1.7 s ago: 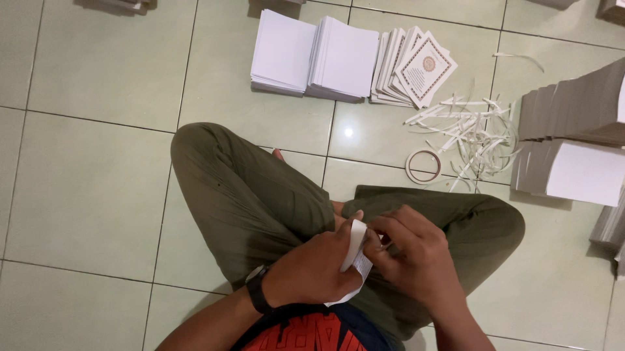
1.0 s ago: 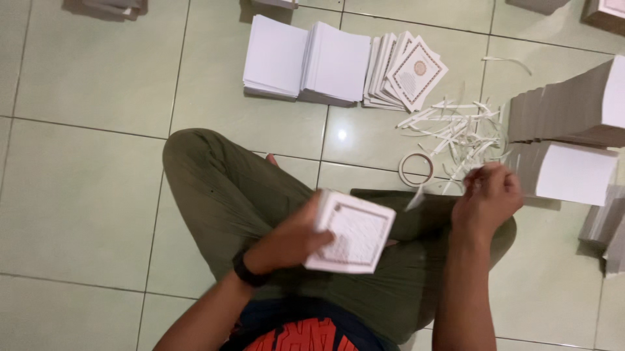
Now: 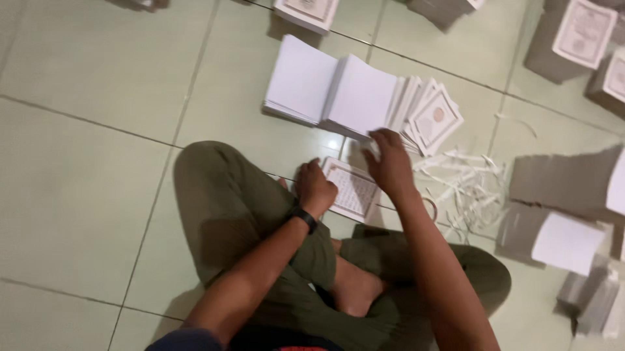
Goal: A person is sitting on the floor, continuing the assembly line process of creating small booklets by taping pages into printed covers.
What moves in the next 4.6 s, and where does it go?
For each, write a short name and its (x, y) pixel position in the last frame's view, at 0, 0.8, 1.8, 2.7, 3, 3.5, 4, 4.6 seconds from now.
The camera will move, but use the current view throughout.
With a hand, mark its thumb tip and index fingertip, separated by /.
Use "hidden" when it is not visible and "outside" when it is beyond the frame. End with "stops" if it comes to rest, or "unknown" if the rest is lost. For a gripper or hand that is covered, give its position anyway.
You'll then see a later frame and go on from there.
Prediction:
folded white sheet with gold print inside: (302, 79) (295, 85) (392, 290) (401, 273) (421, 278) (385, 309) (395, 293) (386, 309)
left hand: (325, 182)/(318, 161) (306, 166)/(297, 151) (354, 255)/(356, 237) (353, 243)/(356, 235) (351, 271)/(380, 255) (366, 283)/(380, 262) (358, 256)/(363, 254) (356, 262)/(367, 258)
right hand: (367, 152)/(370, 134) (304, 120)/(308, 118) (370, 238)/(401, 252) (441, 309)/(424, 270) (437, 295)/(437, 282) (413, 282)/(429, 265) (453, 273)/(481, 255) (420, 300)/(413, 292)

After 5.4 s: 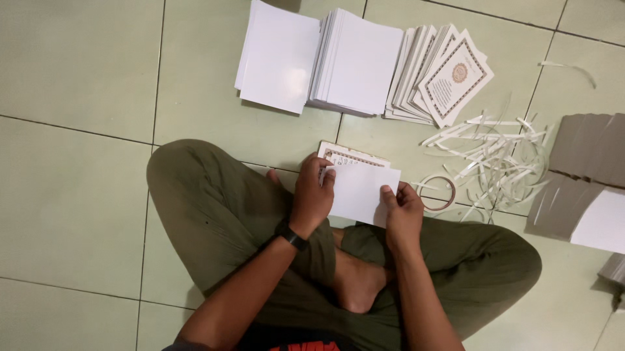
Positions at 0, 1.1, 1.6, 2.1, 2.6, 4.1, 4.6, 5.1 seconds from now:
folded white sheet with gold print inside: (361, 193) (370, 198) (368, 196) (367, 185) (368, 182) stops
right hand: (387, 186)/(386, 186) (396, 189)/(400, 184) (399, 195)/(401, 190) (398, 189)/(406, 181) (400, 186)/(406, 181) (400, 181)/(406, 177) (401, 182)/(409, 172) (401, 183)/(408, 171)

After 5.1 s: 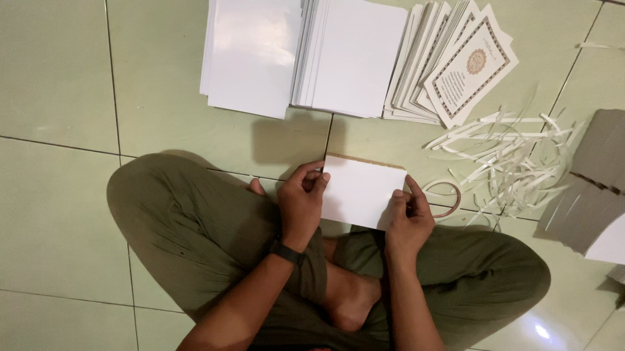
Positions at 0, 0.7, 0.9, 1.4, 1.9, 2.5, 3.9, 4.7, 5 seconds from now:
folded white sheet with gold print inside: (362, 192) (363, 193) (363, 194) (361, 193) (361, 197) (358, 199) (359, 200) (363, 193) (357, 206)
left hand: (325, 175)/(324, 165) (325, 176)/(324, 165) (325, 175)/(323, 165) (324, 179)/(322, 166) (333, 177)/(316, 159) (344, 173)/(325, 167) (345, 172)/(326, 165) (341, 160)/(326, 153) (334, 169)/(330, 156)
right hand: (401, 194)/(409, 180) (401, 195)/(408, 180) (401, 195)/(409, 179) (398, 195)/(410, 179) (386, 187)/(426, 178) (373, 169)/(408, 170) (368, 170)/(410, 172) (400, 171)/(407, 169) (387, 206)/(412, 194)

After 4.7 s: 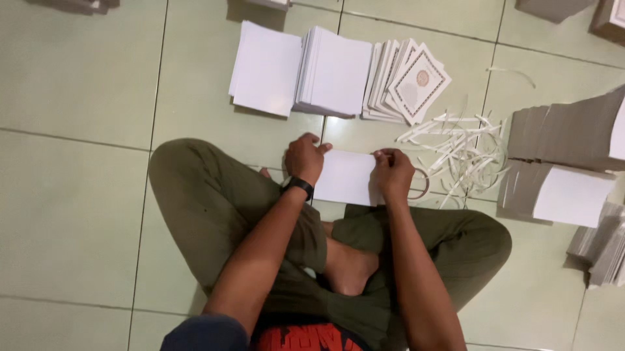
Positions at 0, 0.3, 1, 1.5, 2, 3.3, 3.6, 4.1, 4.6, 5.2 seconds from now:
thick booklet with brown-bordered pages: (349, 176) (346, 182) (353, 167) (340, 181) (350, 189) (344, 193) stops
left hand: (330, 148)/(317, 145) (325, 155)/(320, 146) (349, 168)/(337, 146) (342, 171)/(349, 155) (329, 171)/(324, 154) (336, 177)/(334, 146) (335, 177)/(333, 144) (334, 179)/(333, 143) (332, 176)/(328, 138) (334, 178)/(327, 136)
right hand: (376, 156)/(381, 156) (368, 180)/(386, 170) (387, 194)/(404, 182) (394, 192)/(403, 183) (377, 186)/(388, 168) (344, 169)/(346, 168) (343, 167)/(348, 170) (345, 169)/(346, 170) (343, 167)/(343, 167) (339, 168)/(340, 168)

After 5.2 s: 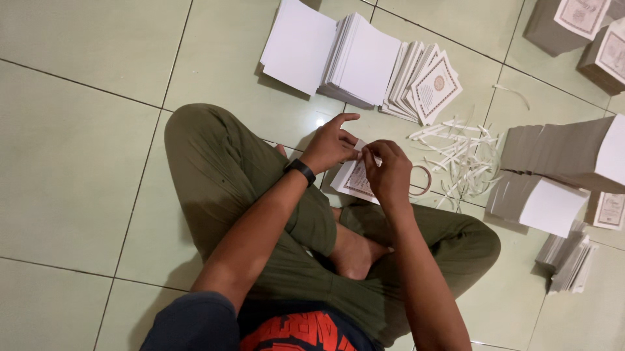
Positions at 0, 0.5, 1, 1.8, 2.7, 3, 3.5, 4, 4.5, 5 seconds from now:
thick booklet with brown-bordered pages: (359, 176) (360, 177) (361, 175) (358, 163) stops
cream leaflet with round gold emblem: (436, 88) (436, 88) (436, 88) (436, 88) (419, 130) (380, 201) (370, 231) (362, 187) (359, 196) (363, 170)
white tape backing strip: hidden (374, 153) (381, 155) (488, 173) hidden hidden hidden hidden hidden hidden
left hand: (360, 157)/(356, 117) (359, 157)/(359, 117) (359, 158)/(357, 114) (326, 123)/(325, 115) (365, 117)/(364, 109) (373, 221)/(380, 185) (354, 202)/(365, 186) (342, 157)/(333, 149) (342, 169)/(338, 149) (343, 146)/(338, 139)
right hand: (366, 148)/(367, 148) (365, 147)/(368, 150) (384, 153)/(386, 153) (489, 172)/(476, 176) (417, 154)/(415, 149) (380, 218)/(384, 220) (404, 220)/(418, 198) (394, 189)/(401, 179) (384, 197)/(391, 183) (385, 175)/(387, 172)

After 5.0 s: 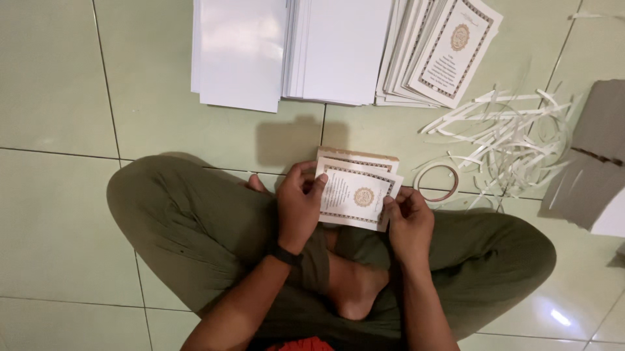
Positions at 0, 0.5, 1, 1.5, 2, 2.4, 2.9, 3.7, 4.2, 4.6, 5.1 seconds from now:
cream leaflet with round gold emblem: (356, 196) (355, 187) stops
right hand: (387, 197)/(390, 192) (390, 191)/(393, 186) (388, 187)/(394, 179) (389, 185)/(397, 175) (390, 184)/(397, 175) (390, 183)/(397, 175) (390, 183)/(396, 174) (392, 183)/(401, 168) stops

